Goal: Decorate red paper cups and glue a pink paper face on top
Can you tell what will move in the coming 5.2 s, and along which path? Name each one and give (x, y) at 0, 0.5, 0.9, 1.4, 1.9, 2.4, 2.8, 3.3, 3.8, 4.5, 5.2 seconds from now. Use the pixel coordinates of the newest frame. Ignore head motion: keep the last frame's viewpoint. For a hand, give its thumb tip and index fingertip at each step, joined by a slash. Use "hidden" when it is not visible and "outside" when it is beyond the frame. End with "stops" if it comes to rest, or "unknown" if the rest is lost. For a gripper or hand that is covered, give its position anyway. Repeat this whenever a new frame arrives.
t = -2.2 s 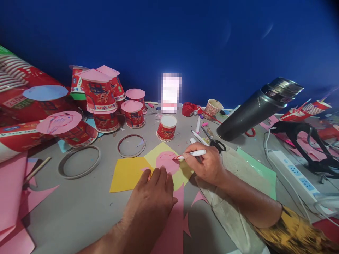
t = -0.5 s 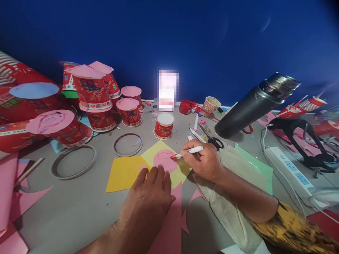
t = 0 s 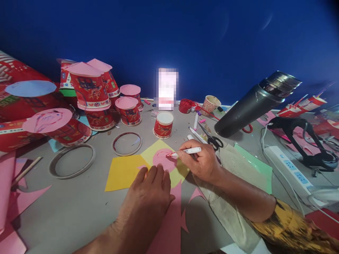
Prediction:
white marker with red tip: (184, 152) (184, 152) (184, 152) (188, 146) (188, 150) (190, 146) (182, 152) (177, 154) (183, 153) stops
right hand: (178, 152)/(179, 156) (179, 151)/(180, 155) (180, 150)/(181, 154) (183, 145)/(183, 150) (183, 147)/(183, 152) (185, 144)/(184, 149) (176, 153)/(177, 157) (170, 154)/(171, 157) (177, 153)/(177, 157) stops

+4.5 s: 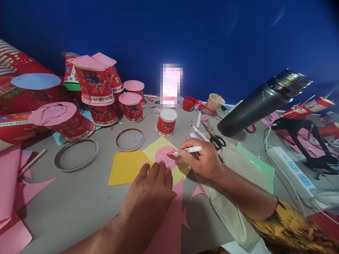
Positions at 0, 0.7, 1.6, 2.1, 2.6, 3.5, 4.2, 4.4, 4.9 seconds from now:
white marker with red tip: (185, 151) (183, 152) (181, 151) (187, 150) (190, 148) (190, 146) (182, 148) (185, 148) (187, 147)
right hand: (179, 150)/(180, 154) (177, 151)/(178, 155) (173, 150)/(173, 153) (182, 149)/(183, 154) (185, 147)/(185, 152) (185, 144)/(186, 149) (175, 147)/(176, 151) (178, 146)/(180, 151) (181, 145)/(181, 150)

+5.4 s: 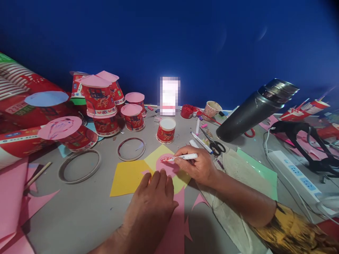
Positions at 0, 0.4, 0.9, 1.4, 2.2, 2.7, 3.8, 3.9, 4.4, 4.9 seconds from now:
white marker with red tip: (180, 158) (180, 156) (178, 157) (181, 155) (179, 157) (177, 159) (178, 158) (178, 158) (179, 157) (187, 148)
left hand: (170, 196)/(170, 178) (167, 194)/(168, 178) (168, 195)/(169, 178) (167, 194)/(168, 178) (168, 192)/(169, 178) (168, 193)/(169, 179) (167, 194)/(169, 178) (166, 193)/(169, 178) (163, 194)/(168, 180) (163, 192)/(168, 180)
right hand: (174, 158)/(174, 160) (176, 158)/(175, 159) (172, 159)/(171, 160) (173, 157)/(174, 158) (171, 158)/(171, 159) (169, 160)/(168, 161) (171, 159)/(171, 161) (171, 159)/(170, 161) (172, 157)/(172, 160) (184, 148)/(184, 150)

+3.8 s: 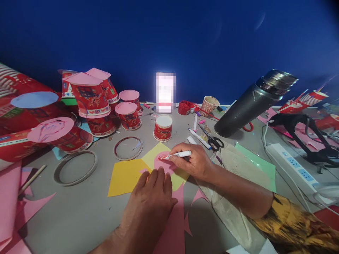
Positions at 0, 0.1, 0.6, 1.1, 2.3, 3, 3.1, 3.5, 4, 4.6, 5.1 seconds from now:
white marker with red tip: (175, 155) (176, 156) (177, 154) (185, 145) (187, 147) (182, 158) (181, 158) (178, 160) (179, 160) (181, 158) (183, 157)
right hand: (168, 157)/(168, 158) (168, 157)/(168, 158) (170, 155)/(170, 157) (181, 145)/(182, 147) (182, 148)/(182, 150) (175, 158)/(173, 160) (173, 160)/(172, 161) (172, 161)/(169, 161) (172, 161)/(171, 161) (173, 159)/(173, 159) (175, 157)/(176, 159)

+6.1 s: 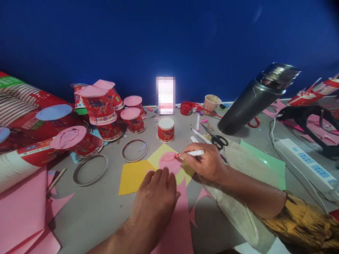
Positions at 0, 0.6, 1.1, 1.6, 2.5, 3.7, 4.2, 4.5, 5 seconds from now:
white marker with red tip: (189, 154) (193, 144) (190, 151) (185, 154) (199, 163) (210, 131) (202, 123) (202, 124) (204, 129)
right hand: (182, 153)/(183, 158) (187, 145)/(188, 148) (185, 151)/(186, 155) (178, 155)/(178, 158) (208, 160)/(200, 158) (216, 135)/(210, 134) (207, 125)/(202, 126) (206, 129)/(203, 128) (201, 139)/(204, 140)

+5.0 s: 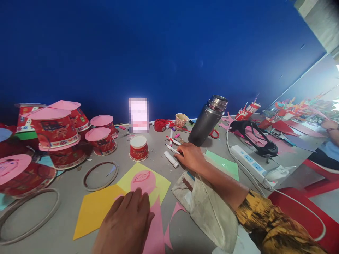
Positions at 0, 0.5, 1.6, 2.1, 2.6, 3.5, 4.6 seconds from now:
white marker with blue end: (173, 150) (164, 156) (150, 175) (152, 173) (153, 172) (153, 170) (153, 168)
left hand: (142, 209)/(147, 206) (144, 212)/(146, 208) stops
right hand: (175, 154)/(177, 154) (169, 162)/(161, 156) (145, 179)/(144, 179) (146, 176)/(146, 177) (147, 174)/(147, 176) (147, 172)/(147, 175) (147, 169)/(148, 171)

